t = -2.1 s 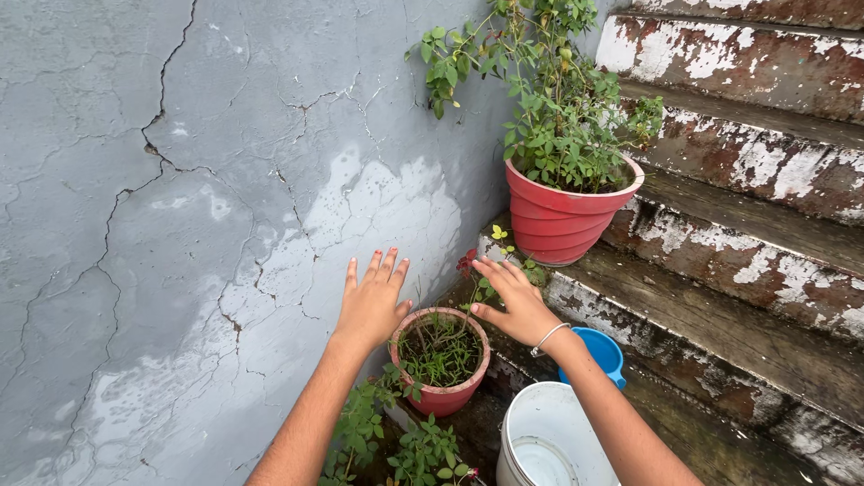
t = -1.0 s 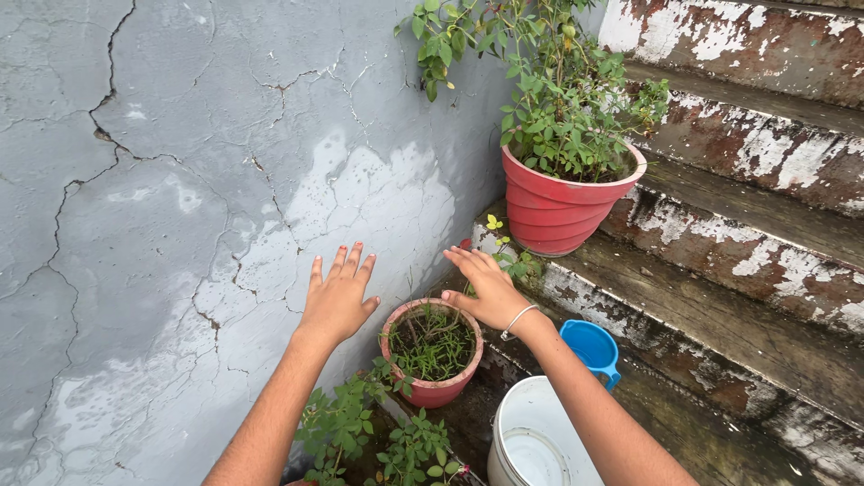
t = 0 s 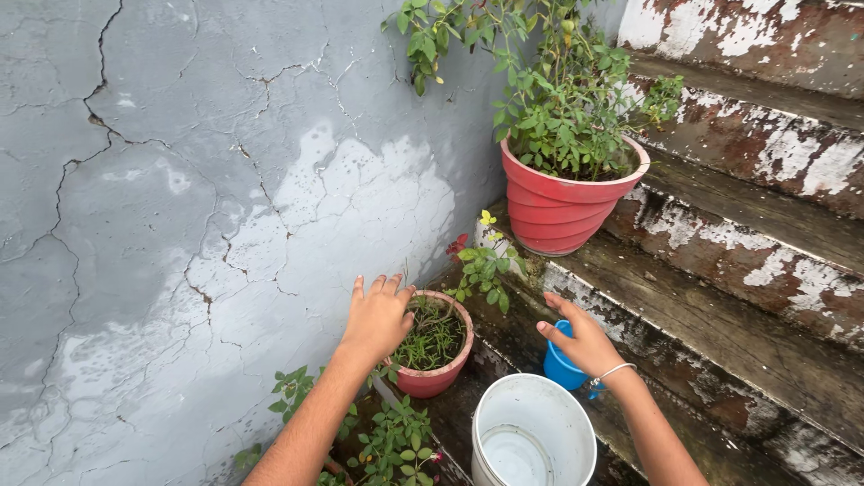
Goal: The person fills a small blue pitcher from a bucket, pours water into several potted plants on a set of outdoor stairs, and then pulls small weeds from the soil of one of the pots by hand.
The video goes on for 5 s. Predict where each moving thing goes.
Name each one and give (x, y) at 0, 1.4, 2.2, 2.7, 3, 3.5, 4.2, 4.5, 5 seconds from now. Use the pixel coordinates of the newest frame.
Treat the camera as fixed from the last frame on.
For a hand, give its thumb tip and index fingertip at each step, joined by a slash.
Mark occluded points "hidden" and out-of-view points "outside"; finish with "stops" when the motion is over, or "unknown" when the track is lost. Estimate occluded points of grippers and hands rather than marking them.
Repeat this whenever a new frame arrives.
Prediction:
left hand: (407, 317)/(408, 287) (388, 314)/(385, 282) (372, 320)/(369, 283) (395, 338)/(389, 313) (405, 337)/(403, 317) (407, 339)/(399, 316) (401, 341)/(400, 319) stops
right hand: (539, 327)/(545, 295) (471, 306)/(470, 278) (442, 327)/(440, 304) (441, 331)/(435, 322) (417, 330)/(415, 316) (431, 334)/(422, 319) (456, 334)/(450, 327) (433, 314)/(418, 309) (432, 326)/(431, 324)

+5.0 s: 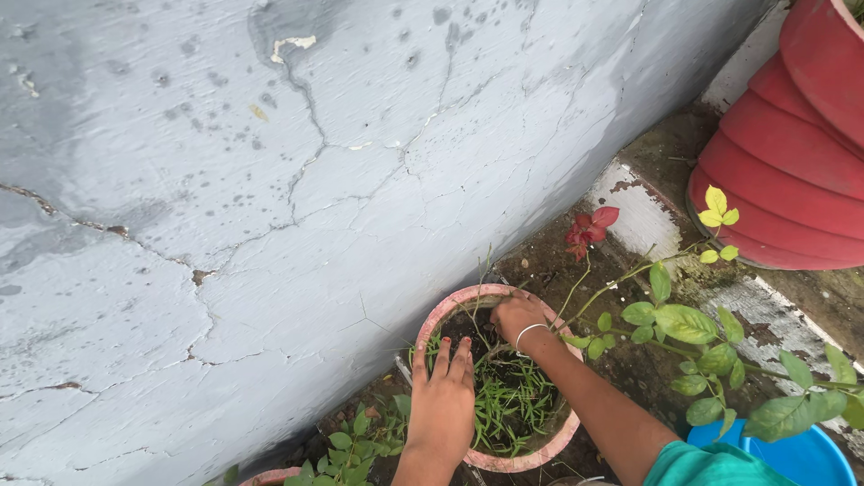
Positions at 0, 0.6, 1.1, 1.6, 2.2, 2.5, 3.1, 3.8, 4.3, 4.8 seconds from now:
small green weed sprig: hidden hidden (503, 299) (494, 298) (357, 352) hidden hidden hidden hidden hidden
left hand: (455, 398)/(461, 355) (457, 390)/(461, 352) (456, 394)/(457, 354) (426, 390)/(429, 352) (293, 427)/(281, 384) (353, 431)/(344, 382) (437, 379)/(429, 341) stops
right hand: (497, 330)/(496, 323) (487, 327)/(497, 321) (495, 329)/(503, 324) (500, 297)/(494, 300) (361, 358)/(360, 354) (483, 331)/(475, 321) (514, 314)/(505, 300) (520, 332)/(517, 336) (529, 318)/(513, 319) (518, 338)/(496, 323)

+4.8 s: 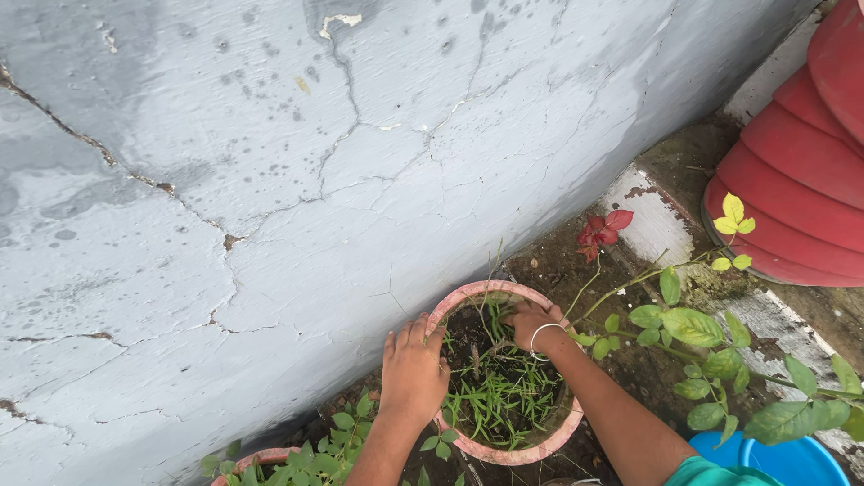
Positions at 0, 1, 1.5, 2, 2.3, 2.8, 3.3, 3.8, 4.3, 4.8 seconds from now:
small weed with dark soil on its roots: (508, 317) (510, 287) (354, 346) hidden hidden hidden hidden hidden hidden hidden
left hand: (439, 363)/(437, 327) (421, 368)/(416, 331) (293, 402)/(285, 353) (278, 459)/(274, 459) (388, 439)/(387, 409) (444, 415)/(444, 369) (444, 382)/(436, 331) (435, 371)/(434, 317) (420, 364)/(438, 315) (417, 356)/(433, 312)
right hand: (523, 337)/(502, 321) (528, 321)/(513, 291) (384, 346)/(348, 314) (383, 390)/(399, 382) (542, 406)/(538, 387) (556, 386)/(546, 355) (534, 351)/(525, 320) (520, 340)/(510, 313) (516, 342)/(505, 318) (504, 326)/(502, 311)

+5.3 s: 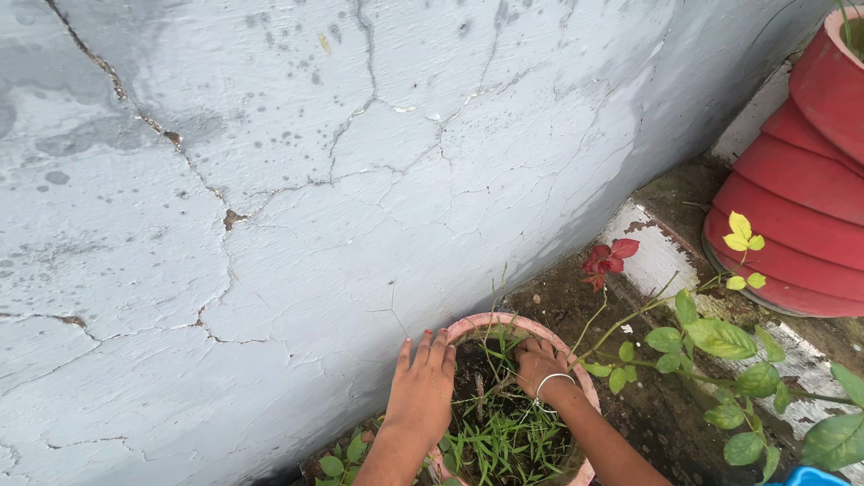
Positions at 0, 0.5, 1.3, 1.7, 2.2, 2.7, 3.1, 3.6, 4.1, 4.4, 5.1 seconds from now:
small weed bit: (516, 351) (492, 335) (353, 434) hidden hidden hidden hidden hidden hidden hidden hidden
thin grass-like weed: hidden hidden hidden hidden hidden hidden hidden hidden (586, 404) (575, 406) (369, 348)
left hand: (432, 392)/(446, 345) (424, 391)/(435, 343) (318, 447)/(308, 387) (397, 484)/(401, 420) (460, 458)/(474, 428) (506, 467)/(514, 440) (523, 423)/(528, 386) (522, 428)/(526, 386) (522, 430)/(526, 394) (492, 435)/(500, 393) outside/(200, 439)
right hand: (527, 376)/(517, 352) (508, 362)/(495, 334) (367, 444)/(352, 426) (446, 462)/(440, 448) (548, 462)/(539, 446) (598, 437)/(592, 416) (589, 434)/(580, 405) (570, 427)/(564, 400) (602, 452)/(585, 406) (592, 444)/(567, 397) (365, 366)/(381, 362)

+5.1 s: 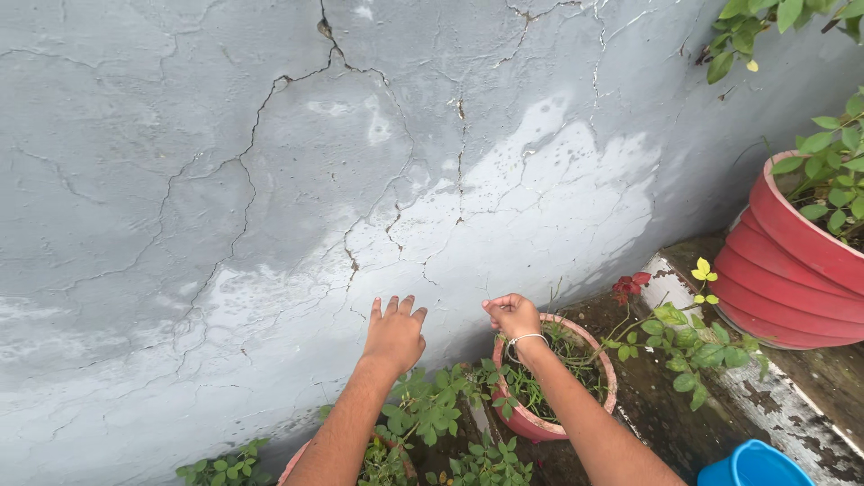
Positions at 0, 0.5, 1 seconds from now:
left hand: (416, 339)/(420, 311) (454, 329)/(461, 298) (544, 340)/(558, 304)
right hand: (484, 305)/(490, 308) (522, 301)/(532, 306) (618, 329)/(627, 337)

